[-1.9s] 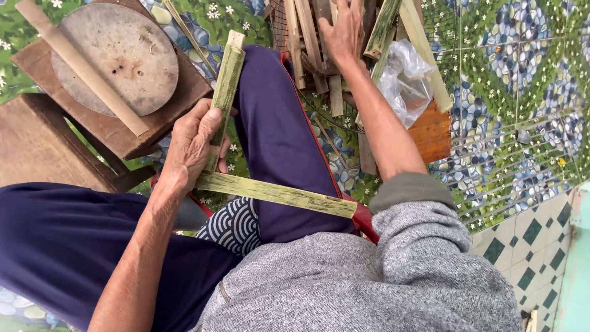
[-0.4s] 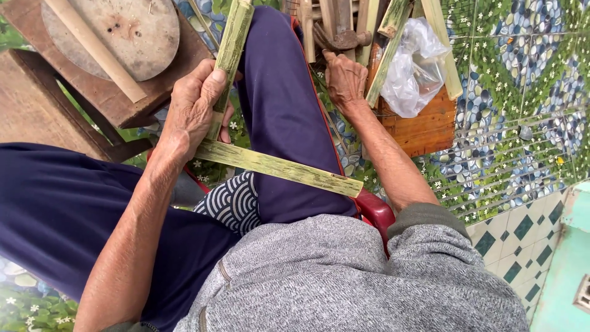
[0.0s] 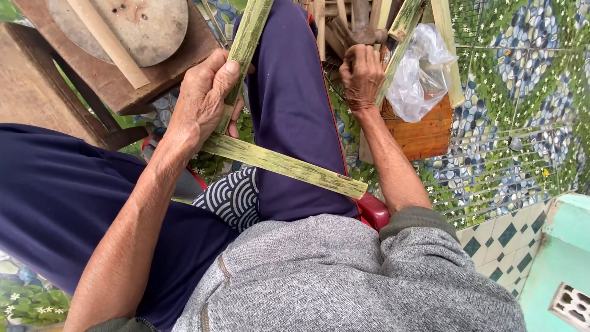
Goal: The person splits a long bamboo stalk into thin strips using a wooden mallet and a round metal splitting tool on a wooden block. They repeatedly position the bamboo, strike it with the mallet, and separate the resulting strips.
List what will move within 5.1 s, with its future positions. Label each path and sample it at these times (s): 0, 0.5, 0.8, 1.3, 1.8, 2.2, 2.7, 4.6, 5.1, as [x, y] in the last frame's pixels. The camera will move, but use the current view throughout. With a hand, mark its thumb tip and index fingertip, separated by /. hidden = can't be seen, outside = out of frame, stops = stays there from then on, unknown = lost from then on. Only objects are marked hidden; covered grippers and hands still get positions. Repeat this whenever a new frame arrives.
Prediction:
L-shaped green bamboo frame: [238, 150] [246, 153] [240, 151] [144, 139] outside outside [75, 74] hidden hidden
tan bamboo stick: [103, 35] [103, 35] [103, 35] [103, 35] [103, 35] [10, 21] outside outside outside
left hand: [239, 62]/[244, 79] [244, 64]/[251, 78] [241, 63]/[258, 73] [58, 16]/[109, 13] outside outside outside unknown
right hand: [356, 56]/[352, 54] [357, 59]/[354, 58] [358, 75]/[348, 73] [297, 21]/[264, 28] [109, 63]/[93, 1] [155, 28]/[160, 32] outside outside outside

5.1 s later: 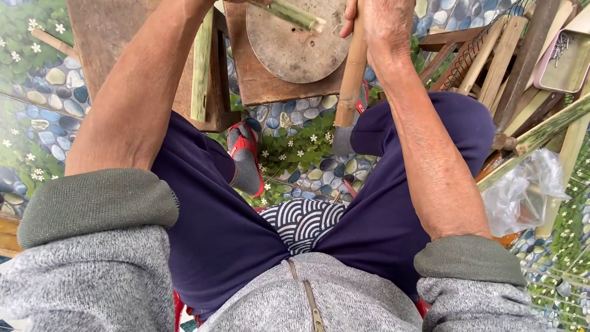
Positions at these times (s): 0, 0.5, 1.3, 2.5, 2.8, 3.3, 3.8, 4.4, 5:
L-shaped green bamboo frame: hidden [272, 3] [269, 25] [251, 11] [258, 15] [256, 18] [256, 17] [255, 23] [263, 23]
tan bamboo stick: [355, 63] [356, 84] [294, 36] [303, 44] [353, 98] [325, 136] [304, 130] stops
right hand: outside/[351, 11] [314, 7]/outside [306, 52]/[312, 21] [307, 55]/[315, 33] outside [331, 71]/[327, 70] [310, 81]/[315, 82] [315, 76]/[321, 76] [316, 75]/[332, 56]

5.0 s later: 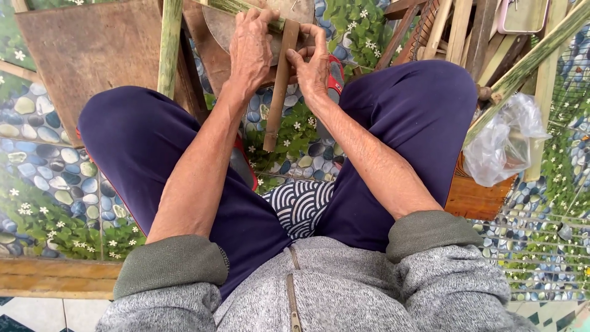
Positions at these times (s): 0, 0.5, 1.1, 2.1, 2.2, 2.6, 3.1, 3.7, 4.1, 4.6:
L-shaped green bamboo frame: [226, 5] [220, 2] [219, 14] [219, 14] [219, 14] [219, 14] [219, 14] [217, 5] outside outside
tan bamboo stick: [280, 86] [274, 85] [274, 86] [274, 81] [274, 83] [272, 83] [277, 75] [259, 96] [258, 93] [266, 78]
right hand: [289, 51]/[301, 28] [287, 50]/[300, 19] [287, 52]/[296, 23] [287, 55]/[293, 14] [287, 55]/[293, 14] [287, 54]/[295, 14] [309, 10]/outside [277, 25]/[283, 11] [259, 17]/[264, 2] outside

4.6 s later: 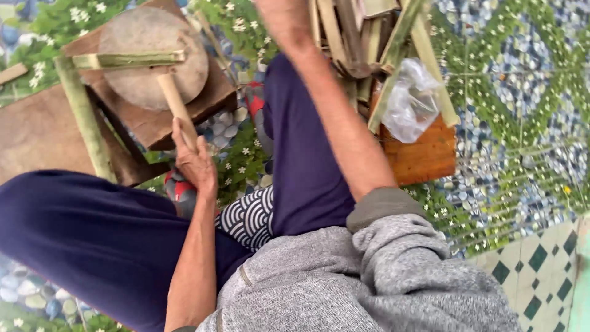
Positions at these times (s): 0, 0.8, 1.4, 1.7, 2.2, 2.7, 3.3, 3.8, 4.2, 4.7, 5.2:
tan bamboo stick: [181, 115] [189, 116] [187, 115] [187, 113] [187, 113] [181, 113] [184, 113] [185, 101] [187, 96] stops
small metal nail: hidden hidden hidden outside outside [301, 8] [177, 51] [160, 40] [172, 44] hidden hidden
left hand: [202, 136]/[175, 116] [202, 134]/[181, 114] [199, 127]/[178, 113] [198, 128]/[177, 113] [200, 130]/[179, 114] [195, 132]/[172, 112] [191, 127]/[176, 108] [195, 111]/[177, 94] stops
right hand: outside outside outside outside outside outside [178, 42]/[182, 46] [167, 34]/[169, 36] [179, 36]/[183, 43] [189, 39]/[192, 43] [186, 35]/[196, 40]

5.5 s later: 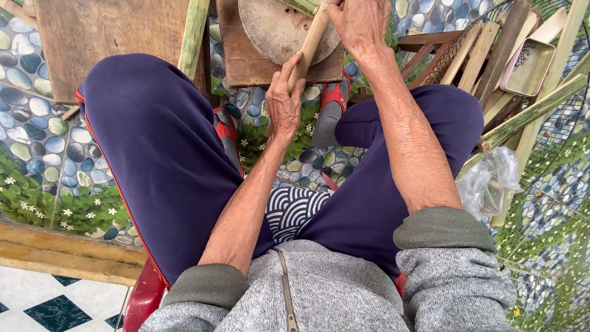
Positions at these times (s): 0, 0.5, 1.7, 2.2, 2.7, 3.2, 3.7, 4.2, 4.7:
tan bamboo stick: [303, 60] [301, 59] [302, 60] [302, 61] [300, 61] [309, 48] [277, 94] [262, 119] [261, 118]
left hand: [301, 79]/[297, 55] [299, 79]/[296, 54] [301, 78]/[297, 54] [300, 79]/[296, 54] [300, 78]/[296, 54] [305, 55]/[314, 28] [297, 36]/[307, 13] [286, 73]/[296, 50] [288, 75]/[300, 45]

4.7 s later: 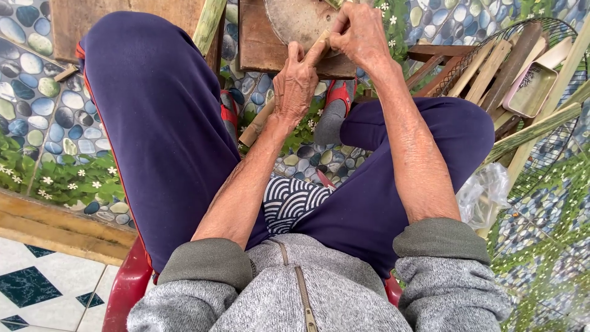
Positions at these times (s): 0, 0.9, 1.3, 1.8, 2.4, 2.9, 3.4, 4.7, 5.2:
tan bamboo stick: [272, 106] [271, 106] [270, 105] [272, 96] [274, 92] [278, 95] [286, 89] [271, 95] [268, 96]
claw hammer: [512, 69] [512, 69] [512, 69] [512, 69] [512, 69] [512, 69] [488, 133] [562, 185] [357, 94]
left hand: [305, 65]/[322, 37] [306, 60]/[323, 37] [306, 60]/[323, 37] [316, 44]/[320, 34] [318, 38]/[320, 40] [324, 36]/[323, 36] [331, 34]/[332, 35] [324, 41]/[322, 42] [323, 43]/[320, 47]
right hand: [331, 32]/[333, 36] [333, 33]/[338, 39] [336, 35]/[341, 40] [338, 30]/[345, 34] [328, 34]/[331, 36] [329, 29]/[329, 34] [550, 73]/[545, 64] [540, 180]/[558, 180] [343, 100]/[356, 94]

